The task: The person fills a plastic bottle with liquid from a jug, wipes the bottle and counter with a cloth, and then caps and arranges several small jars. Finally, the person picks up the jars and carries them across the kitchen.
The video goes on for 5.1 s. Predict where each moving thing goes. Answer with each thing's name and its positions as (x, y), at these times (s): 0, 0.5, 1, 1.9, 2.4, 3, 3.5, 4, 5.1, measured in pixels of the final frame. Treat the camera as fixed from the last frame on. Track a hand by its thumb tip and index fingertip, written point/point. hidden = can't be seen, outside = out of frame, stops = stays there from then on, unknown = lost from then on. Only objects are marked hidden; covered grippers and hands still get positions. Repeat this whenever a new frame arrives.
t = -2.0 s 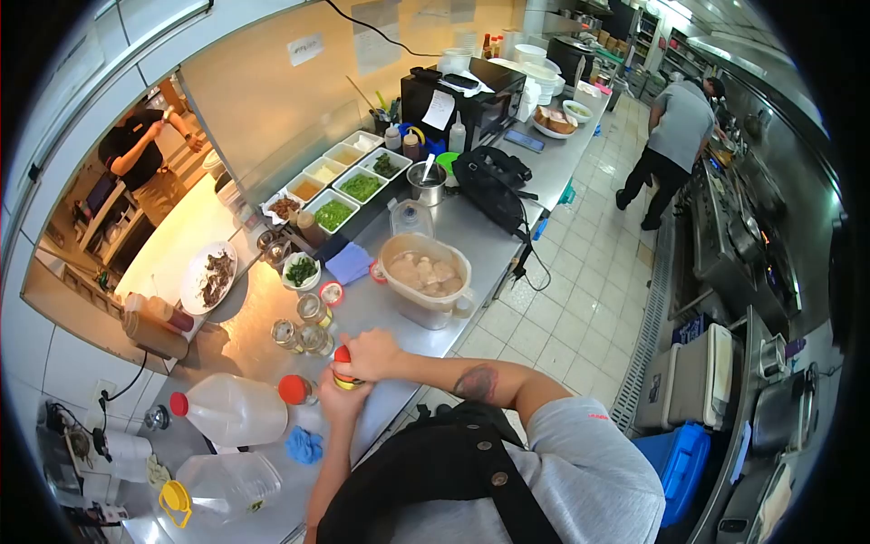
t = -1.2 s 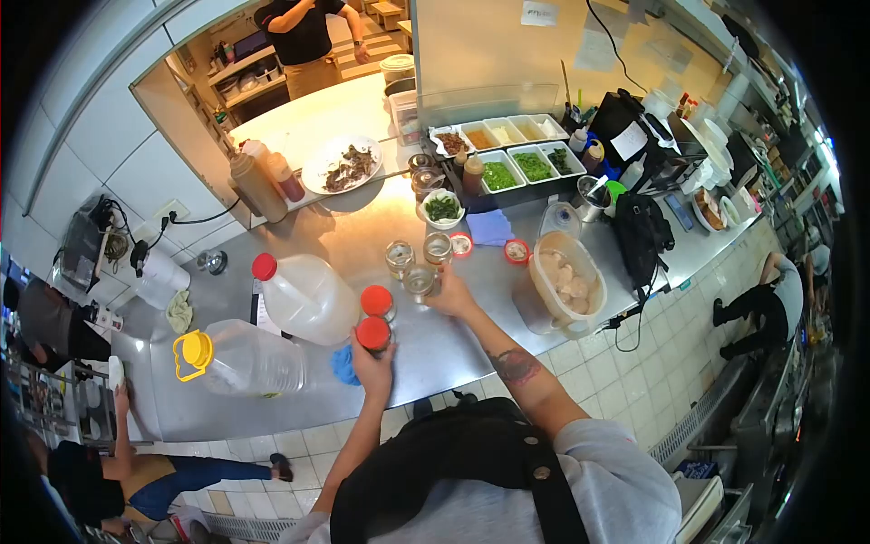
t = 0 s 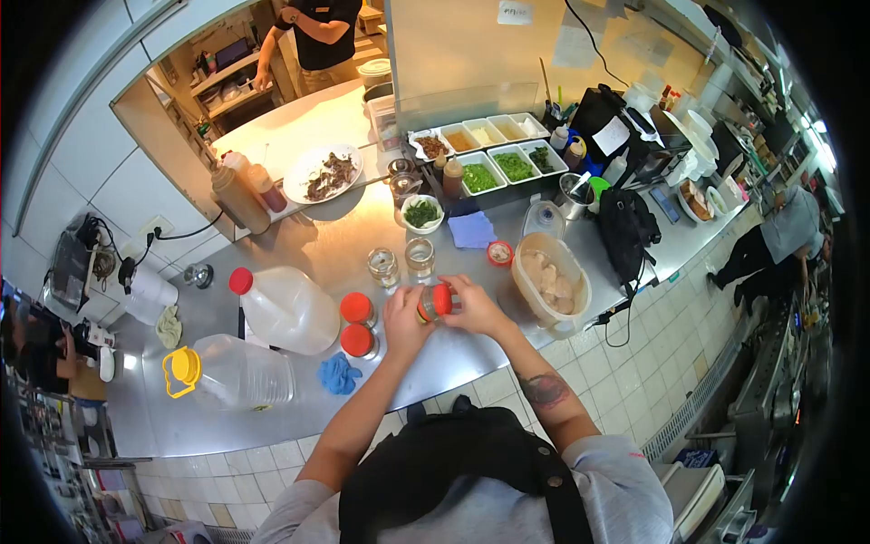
small glass jar with yellow label: (426, 306) (422, 322) (430, 329) (385, 341) stops
small glass jar with yellow label: (420, 257) (420, 257) (420, 257) (420, 257) (420, 255) (445, 303) (445, 328) (443, 318) (422, 304)
red jar lid: (442, 299) (439, 321) (439, 323) (384, 335) stops
red jar lid: (499, 253) (499, 253) (499, 253) (458, 247) (433, 243) (451, 300) (454, 323) (445, 313) (421, 297)
red jar lid: hidden hidden hidden hidden (507, 259) (507, 259) hidden hidden (534, 262)
left hand: (434, 325)/(421, 287) (423, 343)/(429, 310) (435, 350)/(428, 315) (403, 350)/(370, 321) (434, 263)/(398, 249) (445, 323)/(446, 290) (442, 350)/(444, 317) (447, 333)/(431, 302) (435, 371)/(403, 360)
right hand: (445, 318)/(441, 279) (441, 334)/(440, 311) (436, 346)/(432, 313) (484, 252)/(494, 244) (430, 260)/(431, 228) (461, 317)/(443, 285) (453, 334)/(455, 306) (446, 350)/(464, 304) (556, 268)/(549, 261)

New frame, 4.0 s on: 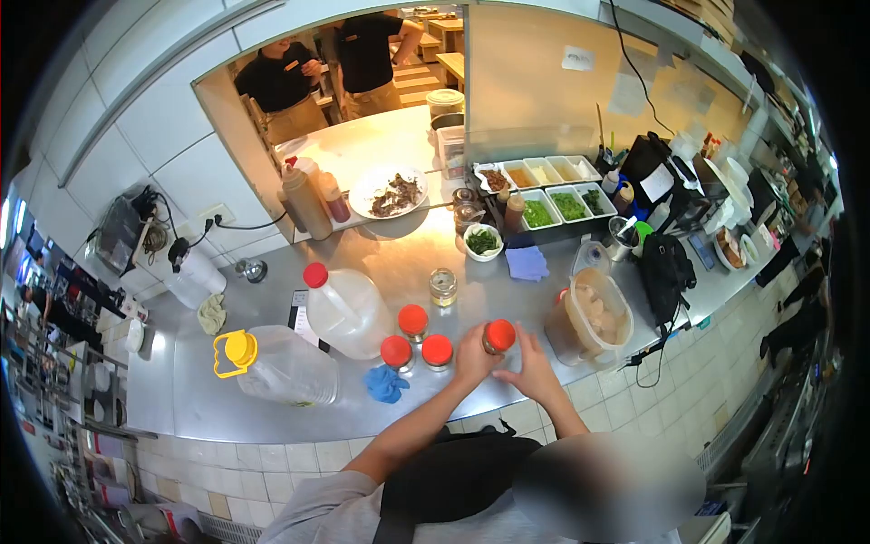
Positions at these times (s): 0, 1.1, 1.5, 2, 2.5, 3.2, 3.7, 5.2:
small glass jar with yellow label: (496, 340) (477, 325) stops
small glass jar with yellow label: (443, 287) (443, 287) (443, 287) (443, 287) (449, 268) (473, 381) (491, 372) (483, 364)
red jar lid: (500, 335) (478, 318) stops
red jar lid: hidden (581, 297) (601, 321) (622, 348) (545, 394) (501, 369) (508, 365) (496, 361)
left hand: (499, 354)/(487, 323) (487, 386)/(463, 370) (473, 331)/(442, 323) (451, 294)/(418, 287) (463, 275)/(441, 262) (477, 395)/(463, 366) (486, 390)/(482, 358) (485, 385)/(483, 349)
right hand: (500, 368)/(521, 326) (601, 304)/(595, 297) (585, 308)/(580, 302) (630, 359)/(632, 354) (550, 407)/(551, 402) (503, 385)/(507, 355) (515, 382)/(511, 353) (496, 380)/(486, 345)

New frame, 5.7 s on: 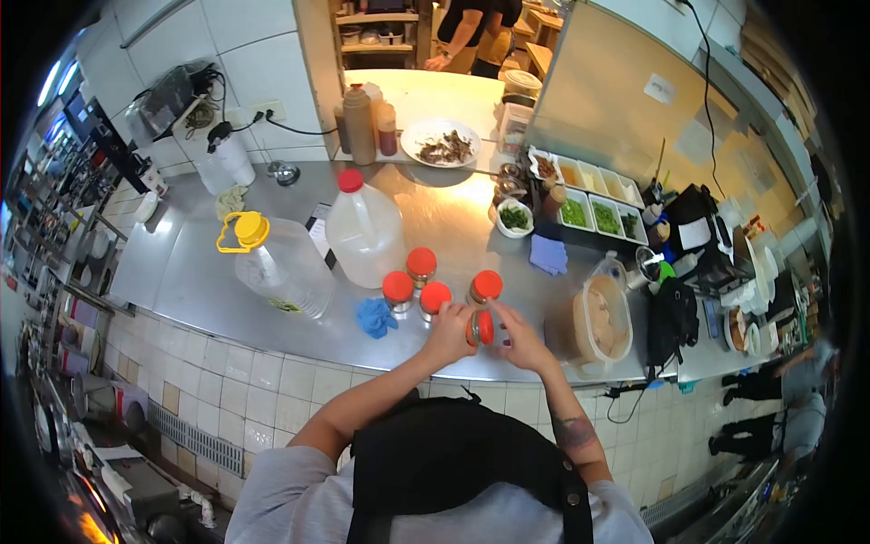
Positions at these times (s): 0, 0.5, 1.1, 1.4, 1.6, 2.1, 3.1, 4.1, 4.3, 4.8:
small glass jar with yellow label: (400, 294) (400, 294) (399, 295) (408, 293) (410, 291) (410, 289) (335, 339) (113, 273) (94, 266) (69, 250)
small glass jar with yellow label: (434, 305) (434, 305) (403, 333) (415, 327) (415, 325) (413, 325) (318, 369) (98, 295) (81, 287) (57, 264)
small glass jar with yellow label: (484, 290) (484, 290) (484, 290) (484, 292) (473, 286) (451, 287) (385, 340) (190, 287) (164, 264) (132, 271)
small glass jar with yellow label: (473, 328) (447, 332) (451, 329) (477, 328) (471, 320) (453, 320) (419, 333) (190, 277) (162, 253) (129, 262)
red jar lid: (397, 286) (397, 286) (400, 287) (409, 284) (410, 282) (409, 281) (317, 321) (102, 263) (85, 258) (63, 244)
red jar lid: (435, 296) (435, 296) (410, 329) (420, 323) (419, 322) (417, 321) (292, 353) (88, 292) (73, 287) (52, 266)
red jar lid: (487, 284) (487, 284) (487, 284) (488, 285) (476, 278) (452, 278) (377, 318) (183, 269) (158, 248) (128, 257)
red jar lid: (485, 326) (455, 327) (456, 323) (479, 323) (471, 316) (452, 317) (415, 308) (193, 259) (165, 238) (132, 251)
left hand: (473, 348)/(477, 312) (453, 350)/(441, 314) (403, 349)/(409, 310) (416, 342)/(423, 304) (417, 342)/(425, 303) (416, 339)/(424, 301) (278, 383)/(312, 335) (79, 309)/(94, 275) (67, 297)/(79, 269) (48, 272)/(58, 250)
right hand: (485, 335)/(494, 317) (463, 345)/(471, 316) (443, 345)/(457, 307) (475, 349)/(476, 306) (469, 340)/(465, 299) (455, 342)/(444, 303) (449, 316)/(390, 322) (203, 264)/(187, 272) (171, 240)/(160, 250) (135, 253)/(129, 258)

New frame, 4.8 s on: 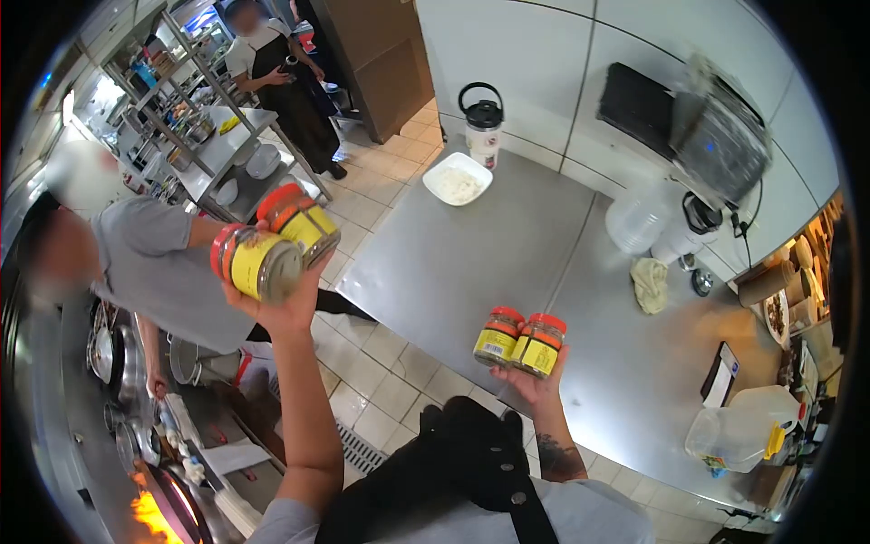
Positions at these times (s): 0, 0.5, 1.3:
small glass jar with yellow label: (302, 226) (288, 133) (300, 86)
small glass jar with yellow label: (260, 264) (261, 149) (282, 95)
small glass jar with yellow label: (499, 337) (390, 226) (340, 163)
small glass jar with yellow label: (538, 347) (424, 236) (360, 174)
red jar lid: (281, 203) (279, 119) (297, 77)
red jar lid: (226, 250) (245, 141) (273, 88)
red jar lid: (507, 316) (399, 209) (352, 152)
red jar lid: (548, 324) (433, 217) (372, 162)
left hand: (219, 283)/(264, 219) (232, 159)/(266, 130) (264, 98)/(288, 83)
right hand: (574, 345)/(521, 326) (452, 234)/(413, 221) (379, 173)/(361, 164)

